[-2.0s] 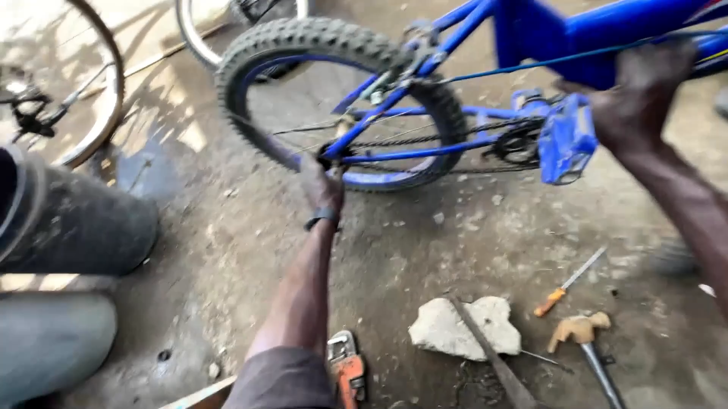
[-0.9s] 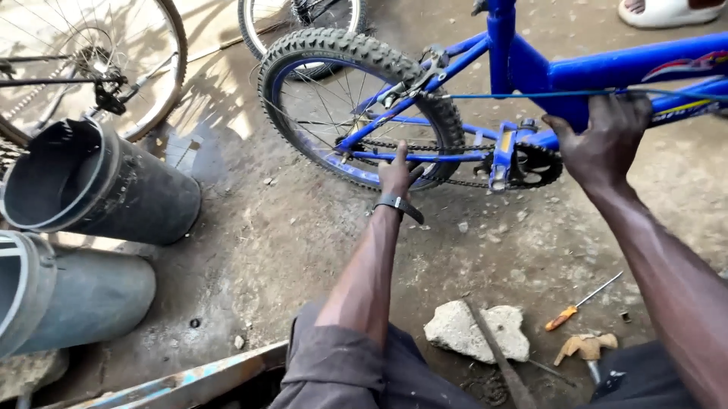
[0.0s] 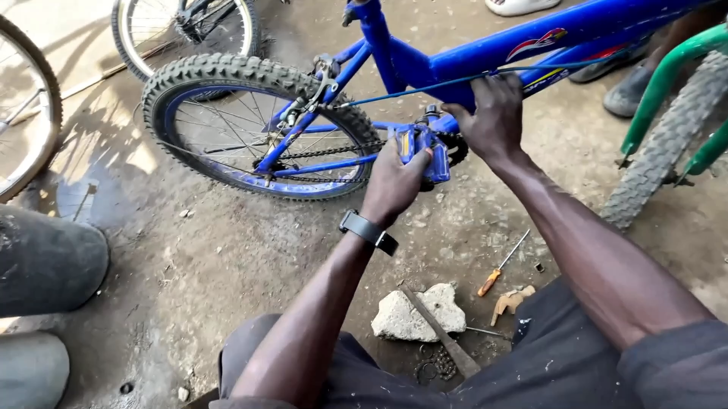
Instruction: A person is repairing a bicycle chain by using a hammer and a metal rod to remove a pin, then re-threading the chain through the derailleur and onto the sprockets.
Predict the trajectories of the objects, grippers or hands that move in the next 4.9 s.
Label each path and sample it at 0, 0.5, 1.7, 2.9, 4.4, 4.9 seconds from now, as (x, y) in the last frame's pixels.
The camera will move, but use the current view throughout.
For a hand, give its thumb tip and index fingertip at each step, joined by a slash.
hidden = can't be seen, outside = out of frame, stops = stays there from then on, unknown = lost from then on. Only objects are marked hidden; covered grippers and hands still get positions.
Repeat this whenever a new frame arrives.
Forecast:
blue bicycle with green fork: (438, 77) (438, 76) (441, 75) (438, 72) (417, 55) (423, 57)
left hand: (431, 149)/(423, 153) (437, 158)/(428, 153) (451, 161)/(439, 152) (261, 180)/(271, 183) (260, 169)/(271, 172) (260, 170)/(271, 173)
right hand: (443, 112)/(464, 87) (447, 101)/(465, 89) (451, 97)/(462, 85) (442, 101)/(461, 90) unknown

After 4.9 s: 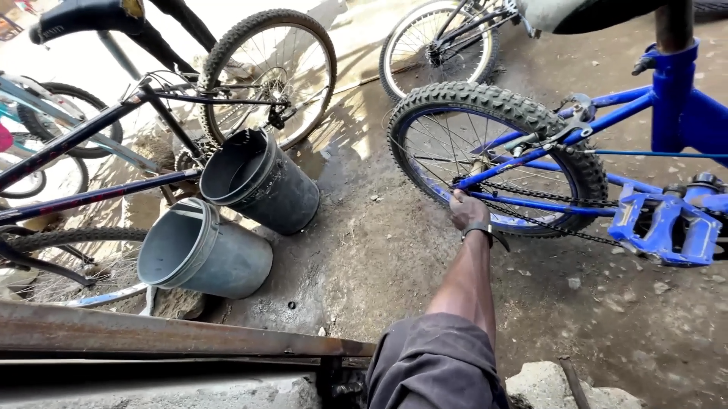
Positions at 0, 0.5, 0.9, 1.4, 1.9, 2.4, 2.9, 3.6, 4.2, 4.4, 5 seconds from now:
blue bicycle with green fork: (700, 127) outside (725, 153) outside outside (719, 156) (677, 174) (663, 165) (710, 156) (704, 155) (704, 152)
left hand: (456, 189)/(462, 194) (463, 197)/(469, 202) (454, 200)/(463, 206) (476, 194)/(484, 207) (700, 231)/(666, 221) (671, 99)/(618, 79) (654, 102)/(647, 112) (628, 101)/(627, 99) (655, 94)/(654, 79) (612, 145)/(601, 121) (510, 200)/(494, 179)

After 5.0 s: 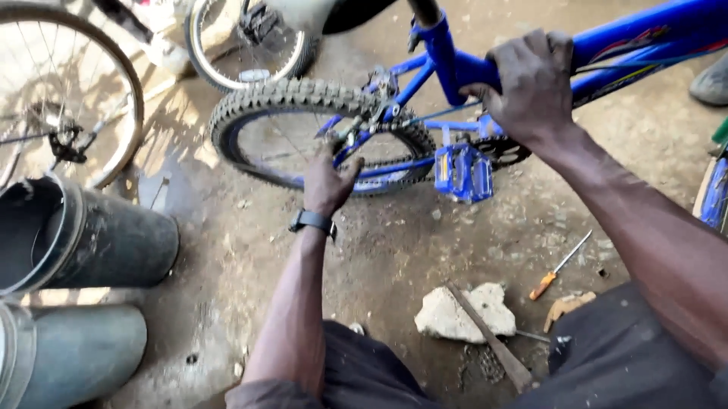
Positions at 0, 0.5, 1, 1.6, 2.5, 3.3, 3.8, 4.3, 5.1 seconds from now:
blue bicycle with green fork: (483, 77) (479, 85) (503, 90) (509, 98) (506, 98) (499, 85) (489, 87) (497, 79) (506, 68)
left hand: (362, 164)/(342, 147) (360, 142)/(354, 141) (372, 145)/(365, 162) (382, 147)/(373, 170) (376, 149)/(373, 166) (375, 141)/(374, 157) (365, 137)/(362, 157) (355, 134)/(359, 153) (365, 129)/(369, 144)
right hand: (462, 87)/(489, 66) (485, 84)/(488, 79) (398, 168)/(388, 161) (387, 148)/(391, 145) (394, 151)/(396, 144) (494, 93)/(481, 112) (670, 65)/(656, 63) outside outside

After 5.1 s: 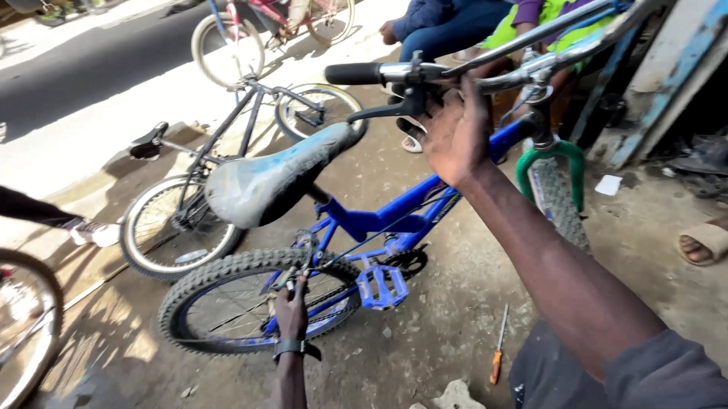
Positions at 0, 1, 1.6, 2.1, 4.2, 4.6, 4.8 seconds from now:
blue bicycle with green fork: (381, 223) (355, 78) (408, 169) (459, 196) (470, 271) (483, 200) (527, 105)
left hand: (302, 278)/(308, 289) (344, 68)/(323, 43) (341, 41)/(341, 51) unknown
right hand: (472, 75)/(435, 74) (452, 0)/(440, 13) (597, 225)/(588, 227) (665, 284)/(647, 283) (595, 192)/(600, 204) (606, 108)/(607, 125) (655, 21)/(653, 37)

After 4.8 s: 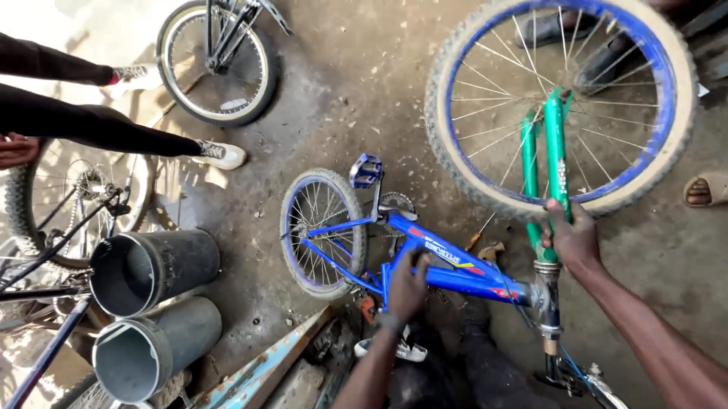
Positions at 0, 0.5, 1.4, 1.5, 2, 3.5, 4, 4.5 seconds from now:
blue bicycle with green fork: (432, 256) (419, 285) (369, 302) (340, 300) (369, 281) (359, 218) (351, 216) (354, 213)
left hand: (432, 263)/(429, 253) (417, 172)/(392, 160) outside/(237, 350) (347, 381)/(331, 327) (451, 232)/(446, 185) (245, 306)/(264, 317) (245, 299)/(262, 320) (249, 290)/(265, 310)
right hand: (550, 203)/(545, 210) (539, 264)/(538, 266) (477, 246)/(466, 220) (473, 244)/(468, 220) (572, 213)/(538, 156) (366, 262)/(384, 254) (360, 268)/(371, 257) (362, 263)/(371, 253)

